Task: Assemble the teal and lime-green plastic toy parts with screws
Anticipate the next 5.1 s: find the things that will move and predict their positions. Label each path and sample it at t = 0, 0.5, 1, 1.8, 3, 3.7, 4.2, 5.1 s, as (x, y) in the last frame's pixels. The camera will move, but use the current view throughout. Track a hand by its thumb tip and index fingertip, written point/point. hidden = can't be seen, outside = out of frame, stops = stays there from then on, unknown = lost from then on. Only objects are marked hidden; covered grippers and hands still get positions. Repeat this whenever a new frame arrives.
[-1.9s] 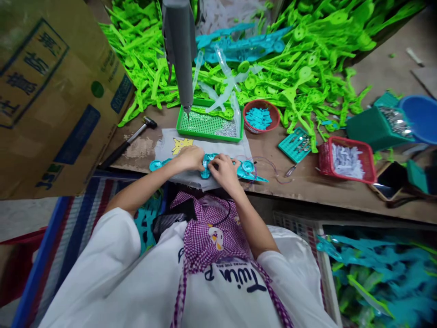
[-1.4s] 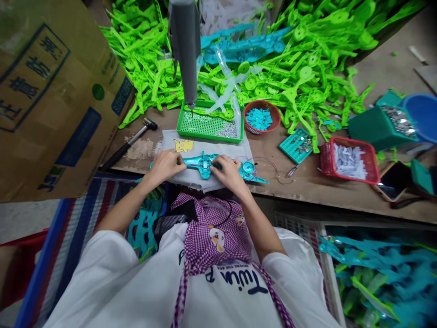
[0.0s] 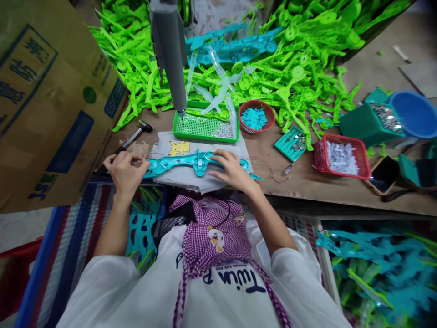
teal plastic toy bow body: (199, 164) (200, 161) (200, 161) (210, 164) stops
lime-green plastic bow arm with round hub: hidden hidden hidden hidden hidden (141, 142) (137, 153) (188, 139)
thin red string: (191, 159) (189, 158) (173, 152) (175, 158) (211, 153) (243, 160) (257, 166) (257, 166)
right hand: (212, 172)/(210, 161) (232, 161)/(231, 164) (226, 141)/(224, 145) (228, 160)/(228, 164) (261, 156)/(261, 153) (177, 120)/(174, 123) (169, 168)/(158, 152) (223, 153)/(225, 156)

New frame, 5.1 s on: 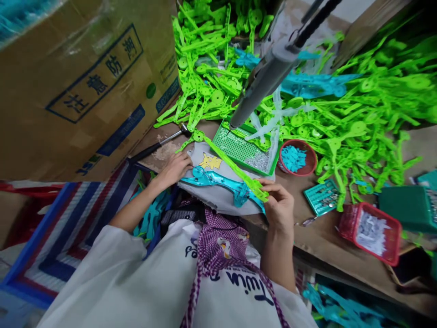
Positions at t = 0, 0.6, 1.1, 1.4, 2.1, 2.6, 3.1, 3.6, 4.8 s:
teal plastic toy bow body: (239, 192) (239, 192) (247, 194) (248, 192) (257, 195) stops
lime-green plastic bow arm with round hub: (229, 163) (200, 169) (200, 167) (201, 169) (207, 172) (209, 169) (209, 166) (207, 161) (208, 165)
left hand: (192, 167)/(192, 168) (182, 185)/(183, 177) (191, 190)/(190, 187) (192, 189)/(191, 187) (200, 194)/(200, 191) (203, 185)/(202, 179) (208, 180)/(208, 183) (217, 181)/(218, 181) (212, 195)/(212, 197)
right hand: (264, 196)/(259, 193) (203, 192)/(209, 176) (202, 177)/(205, 166) (204, 183)/(205, 172) (208, 186)/(209, 175) (212, 189)/(210, 173) (225, 170)/(222, 155) (238, 162)/(233, 162) (222, 189)/(218, 180)

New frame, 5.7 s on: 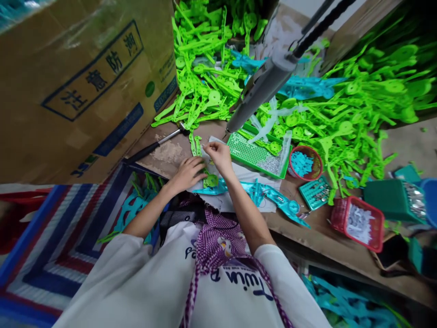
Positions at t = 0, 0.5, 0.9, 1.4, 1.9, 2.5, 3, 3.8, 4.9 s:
left hand: (206, 176)/(208, 168) (205, 176)/(207, 169) (203, 174)/(205, 168) (199, 152)/(202, 150) (200, 153)/(199, 149) (201, 154)/(199, 148) (202, 156)/(200, 149) (201, 157)/(200, 147) (203, 166)/(201, 164)
right hand: (205, 148)/(204, 151) (203, 151)/(202, 153) (201, 152)/(202, 153) (199, 151)/(203, 153) (202, 153)/(201, 155) (198, 157)/(195, 154) (212, 162)/(211, 162) (204, 168)/(206, 170) (203, 168)/(206, 170)

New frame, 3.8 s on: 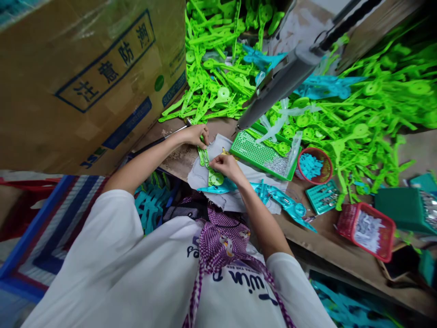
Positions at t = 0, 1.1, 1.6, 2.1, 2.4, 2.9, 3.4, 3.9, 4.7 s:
left hand: (207, 153)/(206, 142) (208, 162)/(206, 159) (209, 168)/(205, 160) (209, 168)/(206, 160) (210, 168)/(207, 160) (211, 167)/(206, 160) (209, 166)/(211, 167) (205, 168)/(210, 171) (204, 169)/(211, 171)
right hand: (209, 164)/(211, 166) (208, 164)/(211, 166) (209, 163)/(213, 166) (209, 164)/(211, 167) (209, 164)/(211, 168) (212, 176)/(211, 178) (217, 179)/(214, 177) (222, 180)/(217, 176) (230, 188)/(223, 181)

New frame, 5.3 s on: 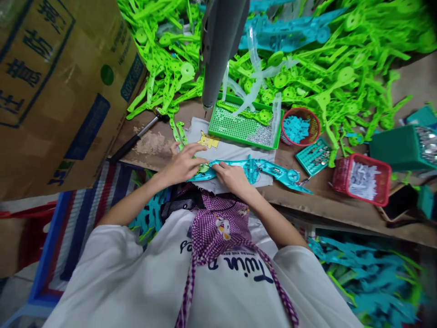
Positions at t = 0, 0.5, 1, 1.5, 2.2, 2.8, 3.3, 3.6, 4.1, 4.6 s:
left hand: (196, 163)/(205, 163) (204, 169)/(214, 170) (206, 168)/(213, 170) (205, 168)/(212, 171) (203, 169)/(214, 165) (178, 165)/(181, 162) (192, 160)/(196, 159) (188, 157)/(191, 155) (182, 144)/(182, 145) (184, 143)/(184, 139)
right hand: (217, 171)/(213, 169) (219, 165)/(217, 164) (232, 163)/(232, 164) (235, 162)/(235, 163) (235, 138)/(228, 143) (196, 171)/(195, 161) stops

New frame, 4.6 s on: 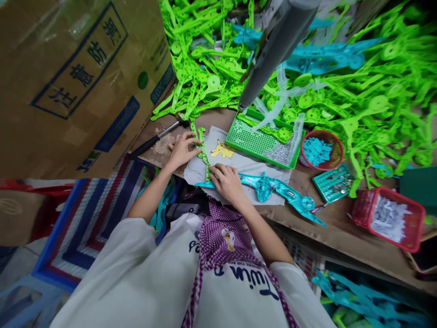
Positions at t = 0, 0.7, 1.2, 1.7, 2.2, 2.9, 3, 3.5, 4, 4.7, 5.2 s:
translucent curved plastic strip: (272, 115) (272, 115) (272, 115) (272, 115) (272, 115) (272, 115) (272, 115) (272, 115) (277, 111) (181, 167) (193, 166)
left hand: (199, 149)/(200, 145) (202, 151)/(202, 150) (205, 156)/(205, 152) (207, 161)/(204, 153) (207, 162)/(204, 152) (207, 163)/(204, 150) (207, 162)/(204, 150) (205, 161)/(202, 146) (271, 138)/(280, 126) (176, 171)/(177, 165) (187, 166)/(189, 158)
right hand: (210, 175)/(208, 168) (210, 176)/(207, 169) (219, 172)/(217, 171) (215, 169)/(214, 170) (215, 170)/(213, 168) (211, 155)/(205, 153) (211, 158)/(205, 154) (209, 158)/(203, 151) (211, 154)/(204, 152) (211, 157)/(202, 153) (213, 157)/(203, 152)

